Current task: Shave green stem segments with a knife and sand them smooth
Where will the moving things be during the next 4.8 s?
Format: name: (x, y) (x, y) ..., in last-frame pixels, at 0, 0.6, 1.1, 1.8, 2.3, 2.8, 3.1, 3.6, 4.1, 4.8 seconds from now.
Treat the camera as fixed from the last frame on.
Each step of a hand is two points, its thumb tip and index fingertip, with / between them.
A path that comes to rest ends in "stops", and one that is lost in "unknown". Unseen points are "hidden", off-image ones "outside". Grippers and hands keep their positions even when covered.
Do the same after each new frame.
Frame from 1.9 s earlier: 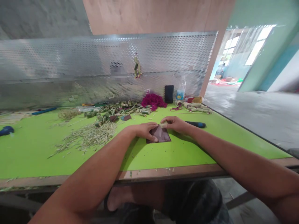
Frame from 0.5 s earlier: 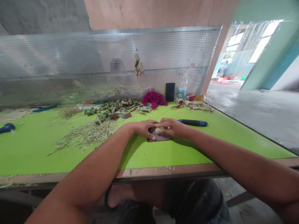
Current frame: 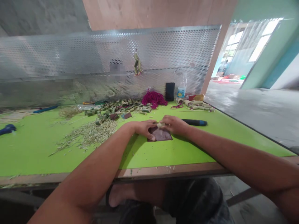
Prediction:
pale shaved stem segment: (161, 126) (156, 131) (158, 128) (161, 125) (162, 125) (163, 118) (166, 114) (160, 126) (159, 129) (161, 124)
right hand: (160, 129)/(158, 128) (163, 132)/(158, 132) (162, 132)/(158, 132) (161, 129)/(159, 129) (161, 128)/(159, 127) (164, 117)/(162, 117) (169, 112)/(165, 112) (161, 126)/(157, 123) (160, 130)/(157, 128) (160, 128)/(157, 126)

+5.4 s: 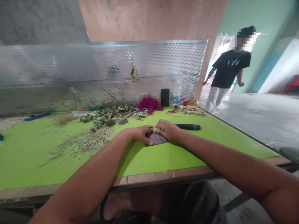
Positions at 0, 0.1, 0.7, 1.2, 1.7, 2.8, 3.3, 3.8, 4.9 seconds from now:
pale shaved stem segment: (156, 129) (153, 138) (157, 133) (158, 134) (163, 123) (167, 117) (165, 118) (168, 113) (154, 138)
right hand: (155, 135)/(153, 133) (154, 136)/(152, 134) (157, 134)/(154, 132) (159, 134)/(156, 133) (162, 124)/(163, 123) (168, 116)/(166, 113) (166, 117)/(163, 114) (170, 110)/(165, 111) (155, 138)/(152, 136)

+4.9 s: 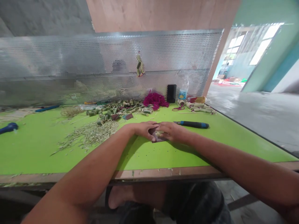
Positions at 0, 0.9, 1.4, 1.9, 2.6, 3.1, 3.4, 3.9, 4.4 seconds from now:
pale shaved stem segment: (159, 133) (160, 125) (161, 128) (161, 132) (164, 131) (166, 128) (164, 133) (163, 136) (164, 129)
right hand: (160, 133)/(157, 132) (158, 129)/(156, 126) (161, 130)/(158, 127) (162, 132)/(158, 129) (164, 132)/(160, 128) (165, 131)/(162, 128) (165, 133)/(161, 130) (166, 133)/(162, 130) (164, 131)/(160, 128)

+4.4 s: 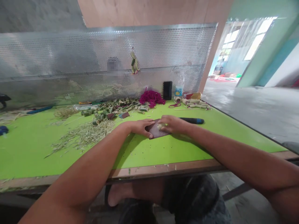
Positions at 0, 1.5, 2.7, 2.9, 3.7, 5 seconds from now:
pale shaved stem segment: (161, 126) (166, 124) (172, 113) (172, 113) (162, 121) (157, 125)
brown sandpaper sheet: (157, 129) hidden (157, 122) (154, 120) (157, 126) (158, 127)
right hand: (161, 128)/(157, 125) (166, 129)/(163, 126) (175, 111)/(169, 109) (174, 110)/(169, 110) (162, 122)/(160, 120) (160, 126)/(158, 126)

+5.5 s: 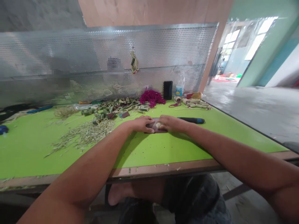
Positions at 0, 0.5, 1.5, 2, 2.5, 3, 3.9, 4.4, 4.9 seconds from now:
pale shaved stem segment: (159, 126) (158, 130) (161, 128) (162, 128) (165, 123) (166, 115) (160, 127) (159, 124) (156, 118)
left hand: (153, 133)/(154, 123) (154, 133)/(154, 123) (154, 133)/(154, 122) (154, 133)/(154, 122) (153, 135)/(154, 123) (154, 133)/(157, 123) (155, 135)/(157, 122) (155, 135)/(157, 122) (157, 123)/(158, 114)

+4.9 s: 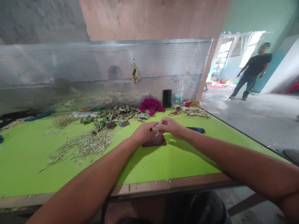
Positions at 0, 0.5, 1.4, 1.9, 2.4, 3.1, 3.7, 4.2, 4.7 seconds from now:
pale shaved stem segment: (156, 128) (156, 131) (157, 134) (157, 134) (156, 133) (155, 133) (157, 130) (158, 132) (158, 136)
left hand: (158, 133)/(159, 123) (157, 135)/(157, 126) (159, 139)/(159, 130) (159, 138)/(160, 130) (158, 137)/(159, 129) (158, 136)/(158, 128) (158, 135)/(159, 125) (159, 136)/(159, 130) (158, 140)/(159, 134)
right hand: (157, 123)/(161, 124) (162, 98)/(172, 97) (162, 99)/(173, 98) (164, 97)/(174, 97) unknown

